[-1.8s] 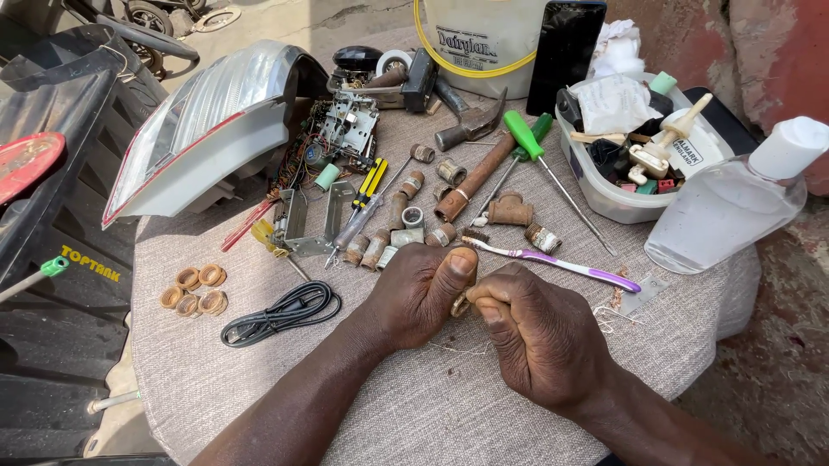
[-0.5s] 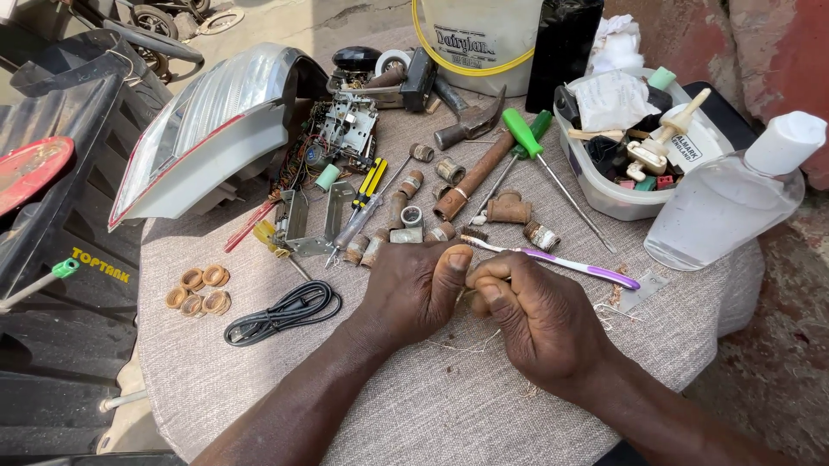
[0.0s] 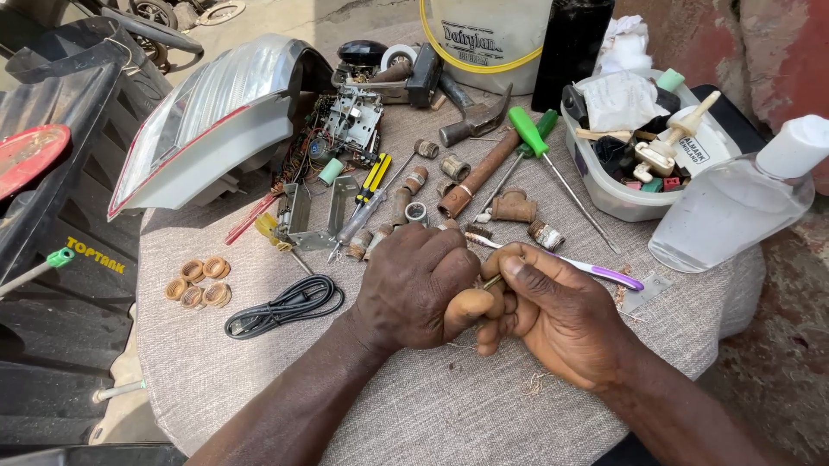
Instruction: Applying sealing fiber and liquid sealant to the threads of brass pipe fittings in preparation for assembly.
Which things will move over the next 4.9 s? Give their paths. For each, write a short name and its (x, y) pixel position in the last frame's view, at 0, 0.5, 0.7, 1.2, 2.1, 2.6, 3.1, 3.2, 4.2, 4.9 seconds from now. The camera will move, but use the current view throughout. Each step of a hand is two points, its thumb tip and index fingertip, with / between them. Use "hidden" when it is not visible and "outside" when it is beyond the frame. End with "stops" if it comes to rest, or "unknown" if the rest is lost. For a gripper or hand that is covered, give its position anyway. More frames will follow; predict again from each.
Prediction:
threaded brass pipe fitting: (471, 288) (472, 279) (461, 278) (463, 266) (465, 270) (464, 274) (472, 267) stops
thin brass-coloured metal pick: (492, 281) (516, 266) (518, 261) (500, 266) hidden hidden hidden hidden (509, 253) (511, 252)
left hand: (485, 304)/(465, 278) (470, 233)/(480, 261) (466, 225)/(476, 264) (467, 215)/(459, 257) (471, 220)/(456, 266) (471, 219)/(472, 264) (474, 221)/(469, 264) (479, 222)/(470, 265) (473, 213)/(482, 251) (470, 232)/(477, 248)
right hand: (512, 265)/(486, 276) (531, 257)/(508, 259) (533, 250)/(511, 253) (508, 266)/(496, 257) (480, 280)/(466, 269) (470, 272)/(463, 274) (502, 255)/(490, 256) (495, 257)/(484, 255) (515, 252)/(489, 265) (511, 252)/(488, 245)

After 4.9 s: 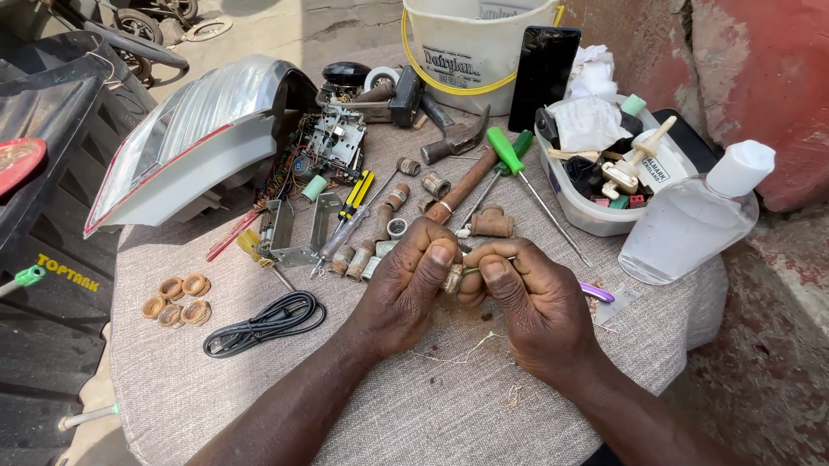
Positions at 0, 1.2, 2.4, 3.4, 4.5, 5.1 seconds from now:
threaded brass pipe fitting: (452, 278) (436, 289) (431, 290) (436, 297) (433, 294) (438, 299)
thin brass-coloured metal pick: (487, 265) hidden (472, 284) hidden hidden hidden
left hand: (447, 247)/(455, 263) (444, 232)/(448, 277) (422, 230)/(444, 275) (413, 232)/(440, 277) (417, 233)/(445, 280) (435, 240)/(449, 284)
right hand: (486, 265)/(466, 259) (459, 298)/(451, 282) (486, 282)/(470, 274) (473, 277)/(458, 291) (466, 302)/(451, 291) (467, 301)/(455, 294)

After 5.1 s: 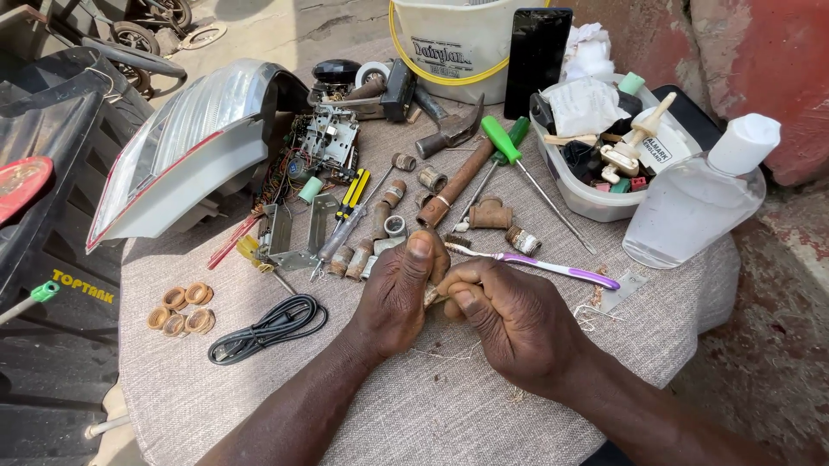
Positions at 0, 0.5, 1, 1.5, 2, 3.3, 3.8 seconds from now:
thin brass-coloured metal pick: hidden (446, 294) (462, 277) (466, 276) hidden hidden (460, 282)
left hand: (422, 236)/(441, 279) (410, 226)/(434, 274) (416, 235)/(437, 274) (440, 239)/(430, 284) (450, 249)/(438, 288) (434, 240)/(445, 274) (429, 241)/(441, 276)
right hand: (458, 296)/(447, 289) (461, 295)/(443, 285) (470, 268)/(448, 276) (476, 275)/(458, 268) (454, 304)/(444, 292) (461, 303)/(450, 283) (471, 274)/(452, 279)

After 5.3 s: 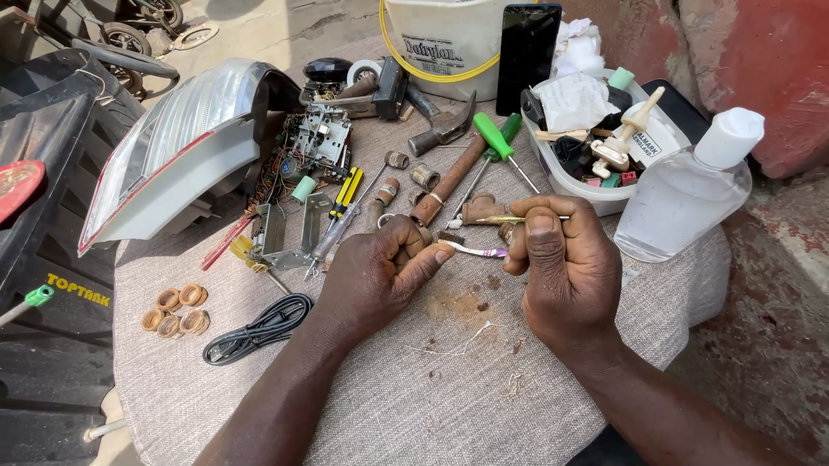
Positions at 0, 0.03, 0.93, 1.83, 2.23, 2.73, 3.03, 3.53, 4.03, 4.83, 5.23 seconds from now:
threaded brass pipe fitting: (421, 241) (422, 239) (429, 249) (412, 262) (416, 265) (432, 252) (425, 252) (432, 265) (424, 260) (420, 264) (419, 268)
thin brass-coloured metal pick: (517, 219) (523, 215) (520, 215) (457, 256) (457, 268) (470, 270) (470, 242) (465, 257) (453, 265) (453, 263) (436, 276)
left hand: (445, 250)/(416, 262) (447, 250)/(417, 260) (424, 222)/(441, 229) (408, 207)/(435, 251) (417, 208)/(432, 253) (426, 238)/(440, 232) (408, 215)/(440, 255) (414, 215)/(444, 262) (402, 207)/(433, 266) (402, 215)/(435, 267) (396, 216)/(430, 263)
right hand: (538, 214)/(511, 211) (547, 209)/(518, 206) (544, 209)/(513, 209) (476, 246)/(463, 246) (456, 269)/(440, 258) (451, 266)/(440, 251) (478, 244)/(457, 241) (469, 251)/(448, 246) (446, 267)/(440, 255) (459, 272)/(446, 255) (438, 289)/(436, 263)

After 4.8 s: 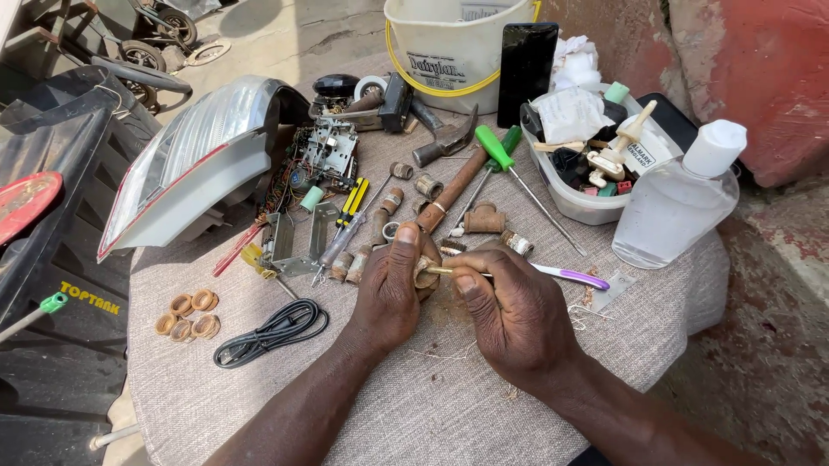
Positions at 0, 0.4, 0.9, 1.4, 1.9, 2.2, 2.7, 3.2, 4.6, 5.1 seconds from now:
threaded brass pipe fitting: (425, 272) (424, 276) (415, 270) (415, 243) (386, 237) (388, 238) (382, 237) (387, 236) (405, 244) (452, 264)
thin brass-coloured metal pick: (456, 271) (443, 283) (476, 261) (509, 235) (448, 361) (454, 368) (456, 365) (442, 351) stops
clear plastic bottle with white cap: (676, 206) (676, 206) (676, 206) (676, 206) (676, 206) (676, 206) (676, 206) (676, 206) (673, 208) (585, 269)
left hand: (408, 225)/(439, 275) (401, 226)/(435, 271) (398, 230)/(426, 273) (417, 251)/(434, 218) (373, 221)/(412, 224) (374, 230)/(418, 222) (368, 220)/(401, 220) (373, 211)/(410, 221) (386, 208)/(432, 233) (453, 279)/(474, 251)
right hand: (462, 278)/(449, 262) (441, 295)/(440, 270) (483, 263)/(467, 259) (514, 230)/(501, 232) (422, 367)/(475, 363) (434, 364)/(440, 366) (422, 366)/(434, 363) (439, 301)/(447, 303) (638, 236)/(706, 180) (599, 311)/(588, 238)

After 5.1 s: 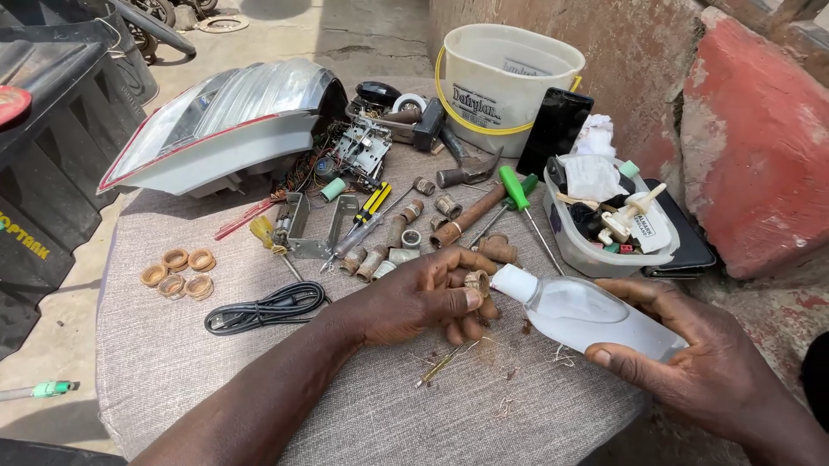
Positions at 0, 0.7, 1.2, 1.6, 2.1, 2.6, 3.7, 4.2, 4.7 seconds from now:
threaded brass pipe fitting: (477, 283) (488, 301) (486, 305) (486, 304) (482, 301) (477, 306) (478, 308) (483, 307) (490, 299)
clear plastic bottle with white cap: (593, 315) (600, 315) (600, 319) (602, 319) (602, 320) (596, 321) (594, 326) (600, 322) (611, 319)
left hand: (480, 297)/(495, 277) (485, 320)/(503, 296) (487, 326)/(493, 302) (484, 324)/(497, 295) (484, 330)/(487, 293) (481, 334)/(472, 293) (489, 325)/(467, 294) (490, 328)/(478, 295) (489, 322)/(508, 285)
right hand: (598, 355)/(596, 289) (613, 336)/(602, 279) (615, 337)/(602, 281) (614, 338)/(604, 279) (618, 342)/(607, 282) (614, 347)/(602, 285) (616, 355)/(602, 286) (622, 353)/(609, 283) (627, 343)/(614, 280)

